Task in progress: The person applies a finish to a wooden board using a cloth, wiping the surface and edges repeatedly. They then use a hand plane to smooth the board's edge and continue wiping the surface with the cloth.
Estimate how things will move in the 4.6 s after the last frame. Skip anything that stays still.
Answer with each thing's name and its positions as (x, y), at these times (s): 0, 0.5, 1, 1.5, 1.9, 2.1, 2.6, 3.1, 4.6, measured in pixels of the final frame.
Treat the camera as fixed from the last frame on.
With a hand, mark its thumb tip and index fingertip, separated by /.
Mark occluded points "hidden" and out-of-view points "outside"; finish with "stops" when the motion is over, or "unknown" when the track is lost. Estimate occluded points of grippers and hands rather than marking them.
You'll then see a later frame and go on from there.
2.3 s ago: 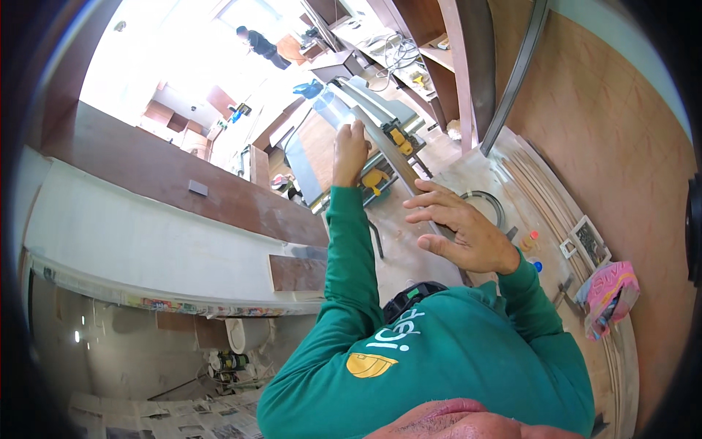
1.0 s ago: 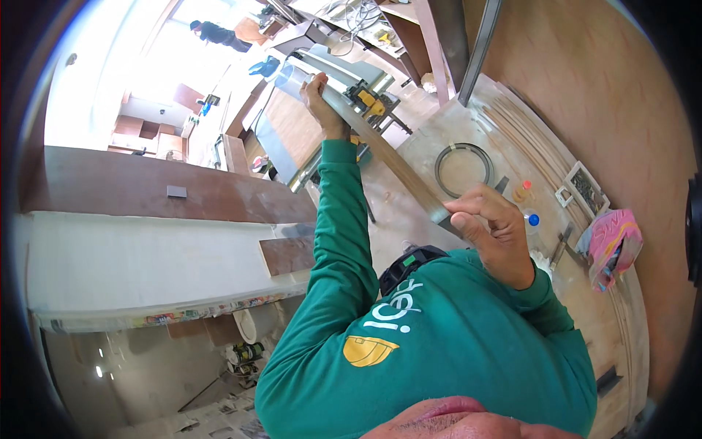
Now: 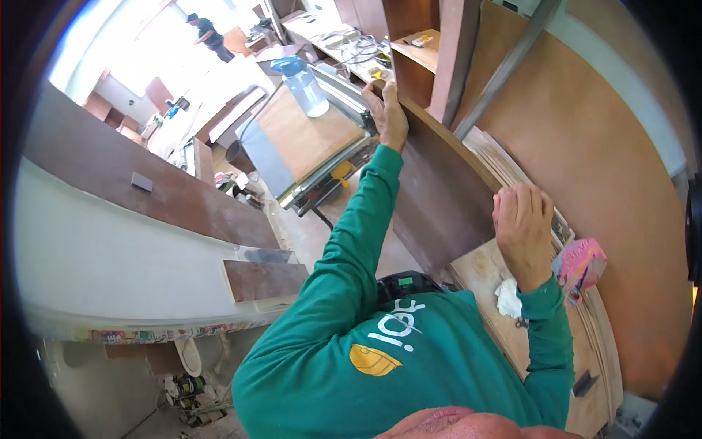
dark brown wooden board: (439, 198) (444, 195) (442, 187) (441, 194) (452, 195) (473, 203) (466, 199) (456, 185) (436, 190)
white cloth: (508, 299) (508, 299) (508, 299) (508, 299) (508, 299) (508, 299) (496, 300) (535, 312) (497, 242)
left hand: (387, 81)/(378, 79) (398, 80)/(385, 80) (400, 82)/(386, 81) (388, 81)/(378, 79) (423, 98)/(406, 79) (479, 184)/(485, 153) (467, 212)/(464, 178) (444, 135)/(445, 106) (469, 116)/(455, 125)
right hand: (502, 196)/(507, 198) (514, 203)/(528, 200) (509, 187)/(523, 195) (498, 176)/(522, 199) (585, 238)/(581, 254) (554, 288)/(551, 297) (507, 293)/(513, 287) (551, 306)/(549, 308) (520, 205)/(526, 208)

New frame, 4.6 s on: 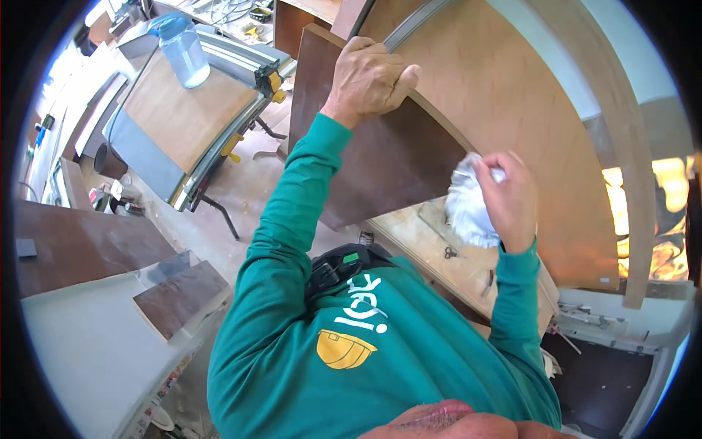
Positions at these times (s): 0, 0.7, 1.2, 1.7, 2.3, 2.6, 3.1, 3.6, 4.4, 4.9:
dark brown wooden board: (378, 154) (373, 151) (378, 150) (376, 152) (383, 152) (381, 155) (382, 152) (378, 156) (364, 156) (354, 163)
white cloth: (472, 203) (462, 198) (473, 212) (453, 184) (480, 212) (492, 217) (468, 213) (463, 201) (435, 171) (428, 164)
right hand: (478, 162)/(484, 165) (480, 166)/(488, 169) (479, 166)/(488, 172) (464, 149)/(473, 155) (501, 186)/(507, 193) (504, 182)/(513, 184) (480, 171)/(488, 168) (469, 162)/(474, 157) (447, 136)/(451, 128) (431, 116)/(445, 111)

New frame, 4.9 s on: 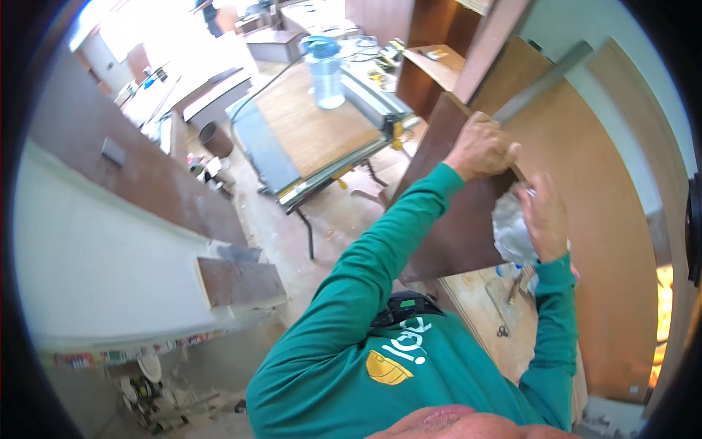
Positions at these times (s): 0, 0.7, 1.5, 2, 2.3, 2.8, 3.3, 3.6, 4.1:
dark brown wooden board: (455, 214) (468, 210) (489, 214) (489, 205) (502, 217) (498, 205) (482, 207) (471, 211) (478, 213)
white cloth: (512, 227) (530, 264) (520, 281) (524, 267) (534, 275) (516, 288) (547, 270) (533, 254) (535, 264)
left hand: (516, 148)/(501, 153) (515, 151)/(499, 154) (516, 164)/(509, 157) (527, 222)/(531, 216) (514, 193)/(518, 186) (519, 278)/(527, 266) (515, 153)/(510, 147) (512, 152)/(497, 157) (512, 151)/(497, 156)
right hand: (521, 191)/(532, 188) (537, 226)/(552, 225) (547, 263)/(549, 260) (539, 249)/(549, 244) (552, 260)/(557, 259) (520, 284)/(542, 261) (546, 237)/(551, 234) (531, 213)/(535, 211) (537, 227)/(543, 227)

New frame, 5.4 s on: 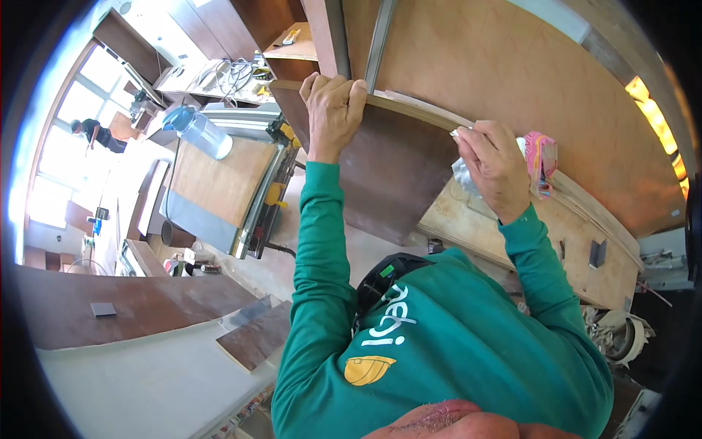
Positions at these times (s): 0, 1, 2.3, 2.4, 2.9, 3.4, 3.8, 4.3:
dark brown wooden board: (378, 165) (381, 160) (383, 157) (388, 155) (363, 170) (341, 193) (319, 206) (309, 223)
white cloth: (469, 178) (485, 182) (501, 155) (496, 158) (474, 214) (488, 232) (496, 243) (522, 229)
left hand: (362, 82)/(357, 93) (360, 84)/(352, 99) (354, 71)/(337, 63) (347, 75)/(319, 63) (316, 106)/(269, 118) (248, 106)/(247, 110) (219, 108)/(226, 118) (217, 102)/(207, 111)
right hand: (464, 140)/(468, 132) (486, 144)/(491, 137) (502, 117)/(503, 124) (490, 121)/(491, 128) (450, 204)/(450, 200) (456, 239)/(459, 237) (476, 238)/(478, 237) (510, 227)/(509, 224)

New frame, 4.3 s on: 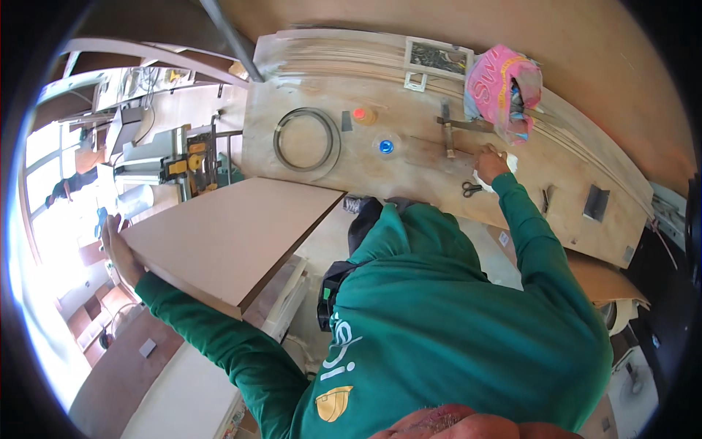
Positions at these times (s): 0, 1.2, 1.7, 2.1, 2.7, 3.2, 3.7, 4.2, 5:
dark brown wooden board: (236, 236) (228, 231) (227, 214) (234, 199) (235, 191) (231, 208) (225, 207) (252, 200) (243, 215)
wooden hand plane: (545, 199) (545, 199) (584, 146) outside (111, 237) (149, 197) (136, 207) (131, 275) (167, 296)
left hand: (110, 218)/(111, 215) (112, 220)/(119, 216) (125, 217)/(140, 207) (134, 196)/(145, 182) (128, 187)/(147, 172) (126, 216)/(141, 198) (126, 215)/(142, 195) (137, 203)/(145, 188) (125, 218)/(142, 201)
right hand: (477, 168)/(477, 162) (535, 198)/(533, 200) (575, 146)/(571, 137) (431, 12)/outside (145, 208)/(149, 183) (164, 199)/(170, 197) (153, 205)/(169, 203) (150, 293)/(129, 262) (184, 299)/(154, 278)

